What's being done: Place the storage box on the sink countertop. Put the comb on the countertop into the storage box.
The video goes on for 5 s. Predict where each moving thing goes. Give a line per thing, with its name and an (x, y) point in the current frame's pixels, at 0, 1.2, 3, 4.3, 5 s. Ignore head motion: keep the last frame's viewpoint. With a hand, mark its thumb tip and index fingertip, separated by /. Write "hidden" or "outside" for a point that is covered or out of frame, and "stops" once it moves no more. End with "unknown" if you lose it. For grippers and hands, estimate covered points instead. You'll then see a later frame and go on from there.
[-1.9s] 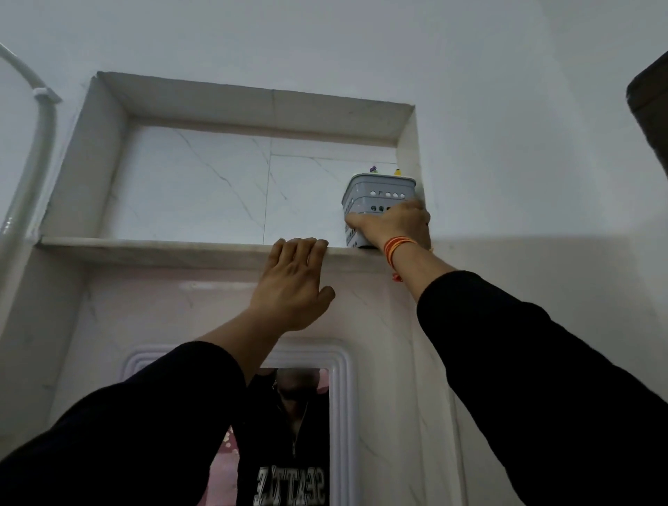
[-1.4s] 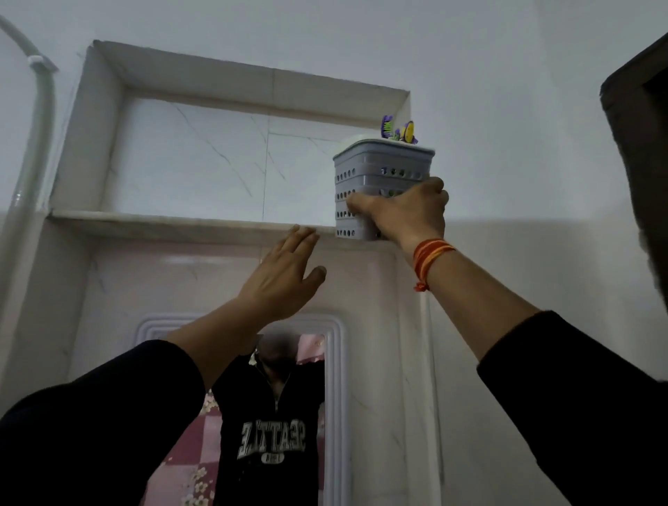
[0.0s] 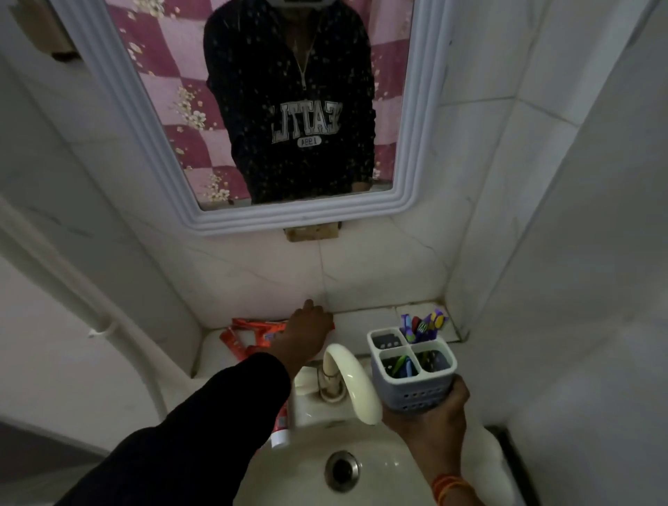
large red tube with white cap: (280, 420) (280, 420) (280, 420) (412, 359) (387, 385)
left hand: (321, 329)/(323, 324) (394, 310)/(393, 309) (296, 347)/(293, 339) (408, 314)/(399, 322) (319, 333)/(318, 333)
right hand: (375, 416)/(439, 372) (427, 374)/(415, 367) (425, 376)/(428, 363) (418, 379)/(419, 365) (408, 386)/(413, 361)

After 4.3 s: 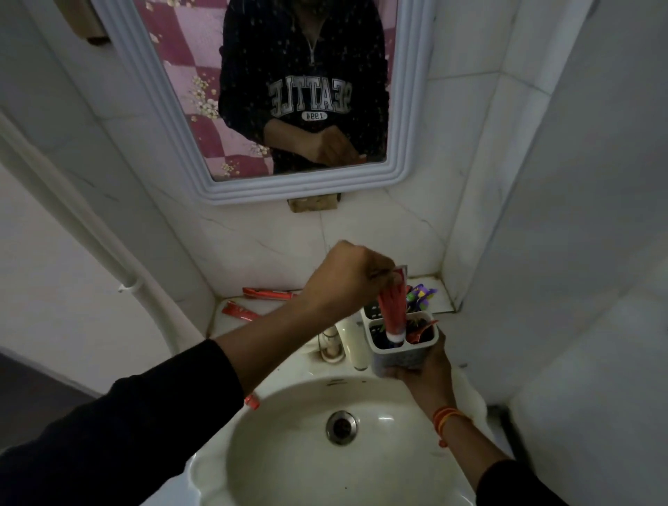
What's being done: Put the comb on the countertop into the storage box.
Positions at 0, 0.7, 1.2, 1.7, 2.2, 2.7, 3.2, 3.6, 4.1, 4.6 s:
large red tube with white cap: (394, 306) (378, 339) stops
small red tube: (249, 400) (249, 400) (240, 396) (295, 277) hidden hidden hidden hidden hidden hidden
small red tube: (242, 313) (242, 313) (242, 313) (242, 313) (242, 313) (253, 319) (301, 296) (370, 307) (377, 309) (377, 309)
slim red tube: (269, 294) (269, 294) (269, 294) (269, 294) (269, 294) (269, 294) (269, 294) (269, 294) (269, 294) (285, 287)
left hand: (394, 270)/(387, 278) (317, 293)/(318, 295) (233, 374)/(225, 350) (314, 271)/(313, 265) (365, 288)/(361, 287) (261, 329)/(260, 320) (306, 303)/(312, 287) (373, 303)/(372, 293) (272, 305)/(283, 287) (294, 301)/(294, 290)
right hand: (408, 338)/(408, 324) (399, 345)/(404, 322) (372, 373)/(408, 321) (389, 366)/(404, 326) (383, 366)/(408, 327) (390, 364)/(402, 326) (397, 341)/(398, 323) (377, 374)/(405, 325) (385, 363)/(402, 325) (393, 350)/(397, 326)

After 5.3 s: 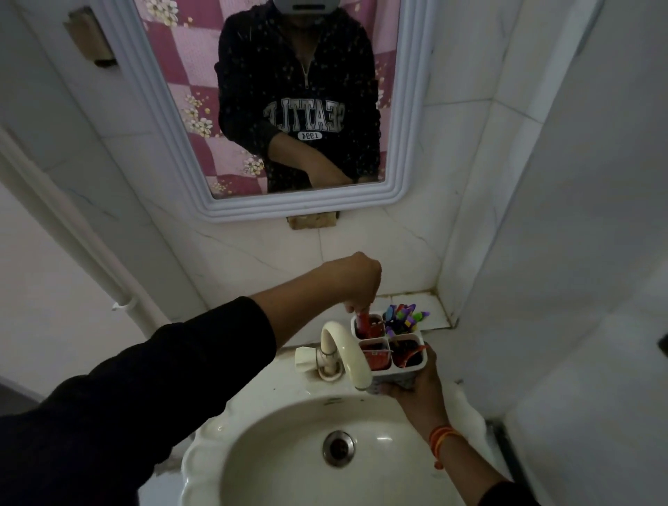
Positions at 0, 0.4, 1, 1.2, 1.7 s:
gray storage box with white rim: (389, 349) (389, 349) (390, 351) (394, 344) (415, 298)
left hand: (365, 307)/(366, 297) (365, 310)/(371, 301) (355, 317)/(349, 319) (362, 316)/(359, 320) (390, 279)/(389, 285)
right hand: (389, 377)/(402, 345) (398, 364)/(395, 341) (403, 353)/(395, 344) (388, 379)/(402, 348) (411, 318)/(427, 305)

